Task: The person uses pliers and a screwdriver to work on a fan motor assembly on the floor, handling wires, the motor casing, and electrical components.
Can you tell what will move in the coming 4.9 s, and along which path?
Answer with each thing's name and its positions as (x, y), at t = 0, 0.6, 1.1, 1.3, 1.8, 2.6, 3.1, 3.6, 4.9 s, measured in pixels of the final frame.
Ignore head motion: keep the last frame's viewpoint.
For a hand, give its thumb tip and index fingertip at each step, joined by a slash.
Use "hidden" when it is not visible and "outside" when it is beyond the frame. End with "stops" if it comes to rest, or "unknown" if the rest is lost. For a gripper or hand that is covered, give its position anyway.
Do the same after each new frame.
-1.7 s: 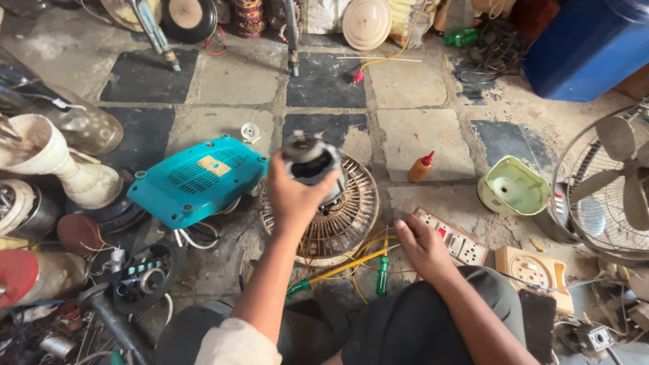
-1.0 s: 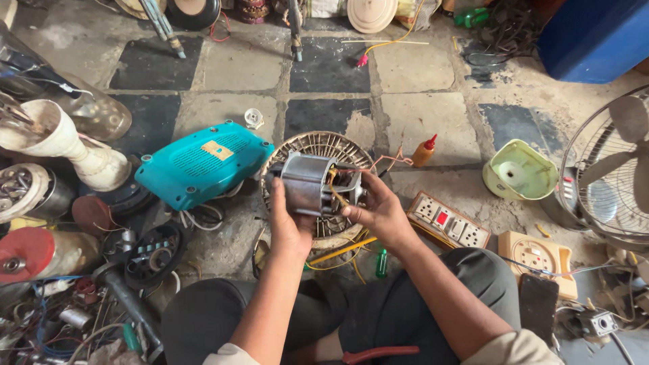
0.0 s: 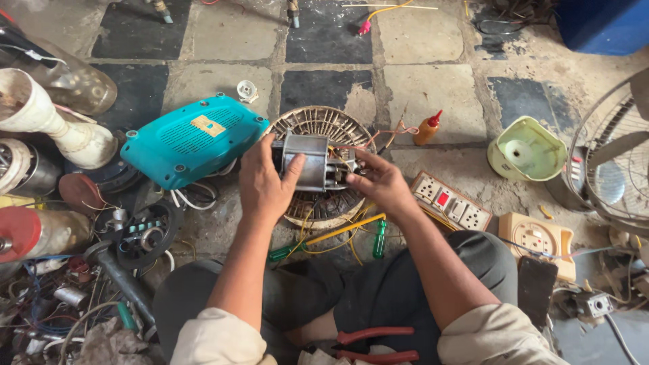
silver electric motor with wires: (308, 163) (310, 160) (309, 161) (308, 160) (308, 156) (308, 157) (311, 155) (307, 153) (308, 138)
red-handled pliers: (360, 344) (364, 355) (351, 350) (375, 308) (372, 202) (366, 203) (363, 260) (330, 283) (330, 283)
green-handled screwdriver with short yellow sleeve: (380, 236) (380, 236) (380, 236) (380, 236) (380, 236) (380, 236) (380, 236) (397, 224) (437, 139)
left hand: (304, 156)/(272, 132) (304, 154)/(279, 132) (304, 152)/(281, 134) (302, 150)/(281, 134) (303, 146)/(282, 132) (298, 146)/(278, 135) (305, 136)/(289, 122) (361, 176)/(369, 154) (374, 154)/(366, 132)
right hand: (352, 179)/(356, 155) (350, 338)/(358, 322) (353, 364)/(371, 357) (375, 323)/(375, 323) (361, 231)/(358, 199) (357, 240)/(352, 224) (344, 288)/(345, 268) (372, 240)/(374, 233) (467, 127)/(459, 131)

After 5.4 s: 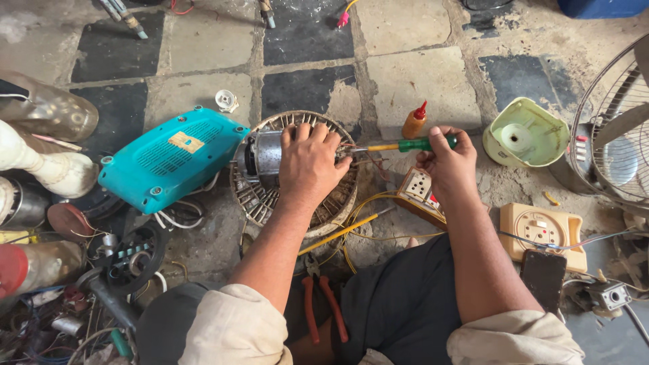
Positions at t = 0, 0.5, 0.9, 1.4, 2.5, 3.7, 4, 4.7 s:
green-handled screwdriver with short yellow sleeve: (408, 145) (405, 147) (404, 146) (403, 152) (402, 148) (402, 149) (398, 153) (307, 157)
left hand: (349, 160)/(333, 140) (350, 158)/(333, 141) (343, 159)/(336, 150) (343, 159)/(335, 148) (339, 161)/(333, 151) (339, 160)/(334, 150) (340, 164)/(336, 145) (225, 150)/(233, 148)
right hand: (435, 130)/(439, 133) (434, 129)/(435, 136) (433, 138)/(434, 126) (428, 139)/(425, 143) (430, 140)/(433, 125) (433, 141)/(434, 129) (431, 141)/(431, 134) (322, 175)/(330, 134)

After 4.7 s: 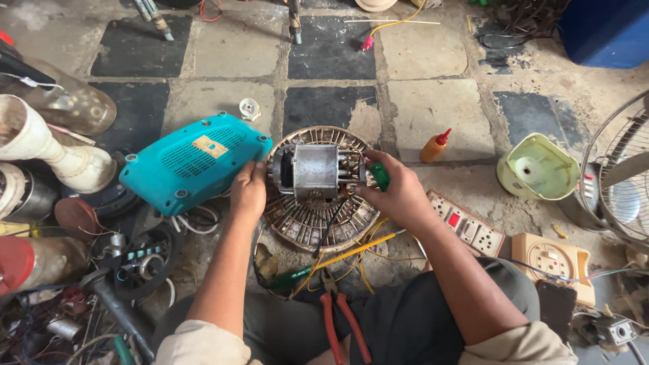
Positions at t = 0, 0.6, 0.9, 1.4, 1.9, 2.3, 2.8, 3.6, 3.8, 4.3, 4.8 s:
silver electric motor with wires: (315, 171) (315, 171) (315, 171) (315, 173) (317, 171) (354, 169) (318, 167) stops
green-handled screwdriver with short yellow sleeve: (378, 174) (379, 169) (380, 170) (381, 171) (386, 172) (482, 167) (442, 168) (437, 169) stops
left hand: (261, 159)/(266, 157) (264, 165)/(270, 177) (264, 166)/(269, 177) (263, 163)/(273, 173) (266, 170)/(269, 177) (356, 171)/(353, 144) (366, 190)/(387, 165) (371, 188)/(386, 169) (375, 186)/(380, 170) (376, 179)/(372, 168) (375, 179)/(374, 170)
right hand: (358, 191)/(368, 152) (355, 191)/(365, 152) (356, 190)/(365, 152) (356, 192)/(366, 152) (361, 192)/(370, 153) (514, 146)/(490, 154) (462, 159)/(468, 153) (455, 161)/(463, 157) (451, 158)/(456, 165) stops

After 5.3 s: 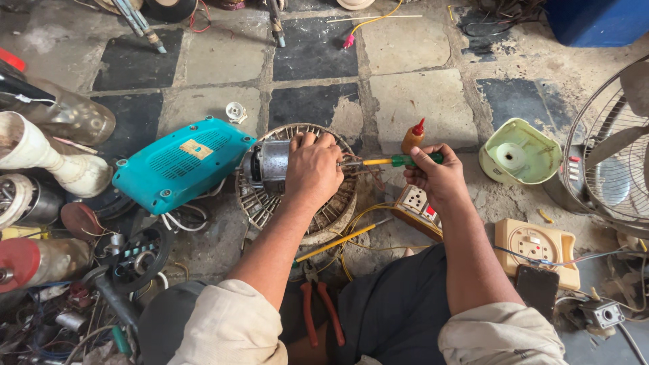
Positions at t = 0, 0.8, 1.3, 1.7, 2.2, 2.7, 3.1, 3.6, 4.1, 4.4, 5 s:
silver electric motor with wires: (280, 161) (279, 161) (285, 170) (287, 166) (286, 168) (289, 170) (288, 169) (287, 168) (284, 172) (284, 177) (288, 172)
red-handled pliers: (317, 301) (317, 301) (317, 301) (320, 293) (325, 292) (348, 249) (347, 224) (344, 214) (344, 218) (346, 218) (348, 214)
green-handled screwdriver with short yellow sleeve: (401, 160) (400, 162) (357, 249) (331, 221) stops
left hand: (338, 170)/(336, 163) (339, 171)/(336, 164) (265, 153)/(249, 141) (277, 148)/(261, 137) (278, 152)/(263, 143) (277, 149)/(264, 141) (272, 147)/(264, 141) (271, 146)/(262, 142) (261, 154)/(257, 145) (261, 157)/(257, 152) (265, 152)/(263, 149)
right hand: (417, 150)/(425, 154) (418, 146)/(422, 158) (356, 257)/(362, 239) (308, 309)/(324, 287) (317, 302)/(317, 298) (337, 276)/(334, 258) (331, 248)/(335, 215) (329, 246)/(332, 218) (324, 244)/(320, 237) (333, 254)/(325, 247) (333, 245)/(334, 241)

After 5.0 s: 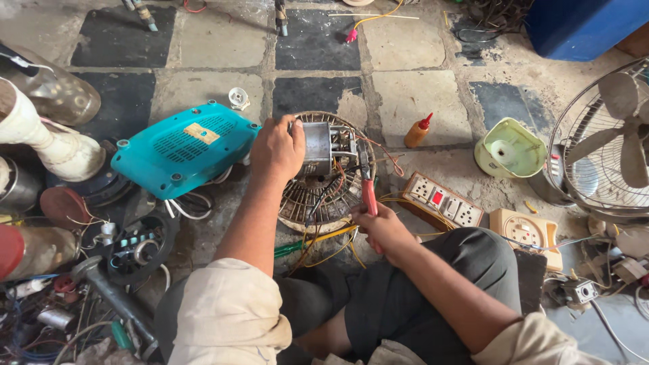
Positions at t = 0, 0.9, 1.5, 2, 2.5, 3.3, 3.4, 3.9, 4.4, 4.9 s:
silver electric motor with wires: (317, 145) (319, 142) (318, 139) (319, 140) (321, 142) (315, 141) (314, 141) (313, 143) (314, 141) (323, 107)
left hand: (299, 123)/(293, 121) (302, 121)/(294, 115) (299, 118)/(294, 117) (301, 117)/(295, 115) (303, 120)/(295, 115) (267, 138)/(270, 148) (267, 142)/(270, 142) (260, 131)/(263, 143) (260, 130)/(265, 140) (325, 45)/(306, 58)
right hand: (357, 217)/(355, 214) (365, 223)/(361, 209) (360, 213)/(364, 204) (369, 220)/(367, 205) (362, 225)/(359, 214) (358, 232)/(354, 207) (367, 176)/(366, 154) (353, 161)/(352, 117) (353, 161)/(351, 120) (331, 153)/(351, 121)

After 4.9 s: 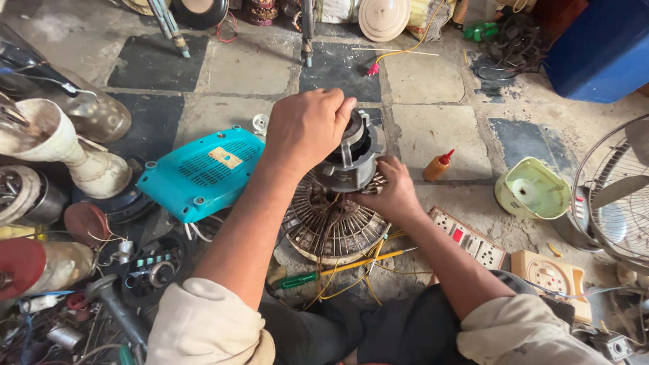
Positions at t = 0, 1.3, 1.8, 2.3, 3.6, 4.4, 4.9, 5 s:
silver electric motor with wires: (347, 154) (341, 165) (339, 159) (337, 162) (333, 160) (347, 165) (366, 175) (346, 169)
left hand: (354, 100)/(334, 111) (335, 122)/(317, 131) (333, 108)/(317, 115) (329, 111)/(313, 119) (318, 114)/(304, 122) (350, 119)/(334, 121) (366, 150)/(366, 142) (387, 216)/(389, 213)
right hand: (351, 197)/(372, 165) (393, 200)/(403, 180) (332, 286)/(341, 267) (359, 261)/(361, 256) (444, 242)/(443, 236) (405, 247)/(395, 224) (391, 252)/(394, 228) (392, 256)/(396, 231)

